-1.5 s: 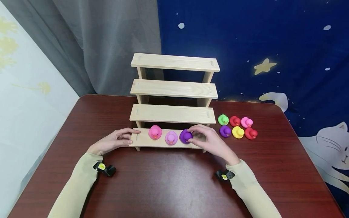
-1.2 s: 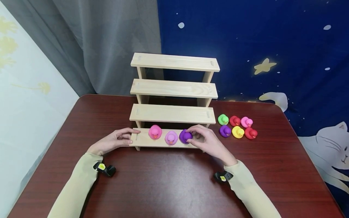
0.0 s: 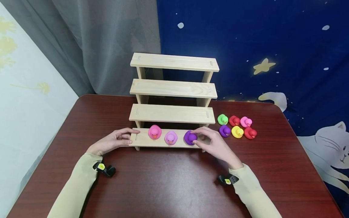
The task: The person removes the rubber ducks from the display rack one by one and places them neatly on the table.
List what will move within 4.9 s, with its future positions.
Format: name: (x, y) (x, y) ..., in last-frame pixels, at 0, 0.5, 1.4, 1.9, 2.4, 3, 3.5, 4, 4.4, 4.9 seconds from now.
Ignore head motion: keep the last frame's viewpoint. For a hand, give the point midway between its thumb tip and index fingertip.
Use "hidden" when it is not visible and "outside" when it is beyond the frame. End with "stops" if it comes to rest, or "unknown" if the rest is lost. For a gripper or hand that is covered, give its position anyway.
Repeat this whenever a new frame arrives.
dark purple rubber duck: (190, 137) (197, 138) (214, 140) (222, 141) (227, 142) stops
right hand: (189, 138) (195, 139) (213, 140) (222, 140) (227, 141) (227, 145) (227, 144) (229, 141) (227, 139) (220, 138)

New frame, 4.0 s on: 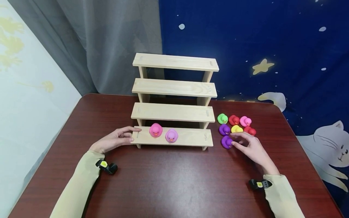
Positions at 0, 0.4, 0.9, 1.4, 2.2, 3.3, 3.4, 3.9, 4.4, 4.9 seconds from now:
right hand: (229, 139) (226, 137) (219, 136) (209, 136) (193, 135) (171, 136) (170, 136) (168, 136) (168, 136) (172, 136)

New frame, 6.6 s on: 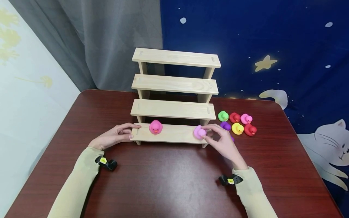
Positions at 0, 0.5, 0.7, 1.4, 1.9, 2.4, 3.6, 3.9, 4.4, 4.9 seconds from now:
light lilac rubber duck: (200, 133) (207, 132) (211, 132) (222, 133) (234, 133) (241, 136) (242, 141) stops
right hand: (200, 134) (208, 133) (211, 132) (223, 133) (235, 134) (243, 137) (242, 141) (241, 141) (242, 138) (235, 134)

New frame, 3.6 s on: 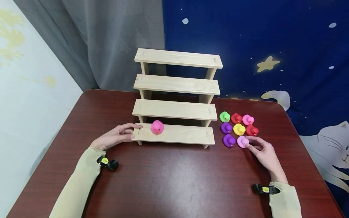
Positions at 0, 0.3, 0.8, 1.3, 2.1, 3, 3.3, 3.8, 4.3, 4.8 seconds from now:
right hand: (244, 142) (243, 142) (244, 139) (236, 135) (207, 134) (179, 131) (171, 130) (160, 130) (153, 129) (153, 131)

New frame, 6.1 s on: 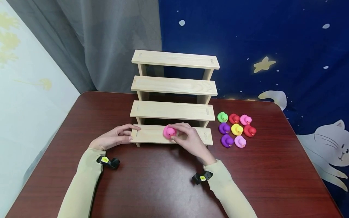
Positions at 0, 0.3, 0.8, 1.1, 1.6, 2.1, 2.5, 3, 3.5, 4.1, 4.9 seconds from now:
bright pink rubber duck: (170, 132) (173, 132) (179, 132) (189, 132) (206, 135) (222, 134) (237, 132) (251, 134) (255, 140) (254, 143) (254, 143)
left hand: (132, 135) (132, 135) (133, 135) (133, 135) (132, 135) (132, 135) (132, 135) (132, 135) (132, 135) (132, 135) (119, 130)
right hand: (167, 133) (171, 131) (178, 131) (187, 132) (204, 135) (221, 134) (237, 134) (253, 135) (256, 140) (256, 143) (263, 140)

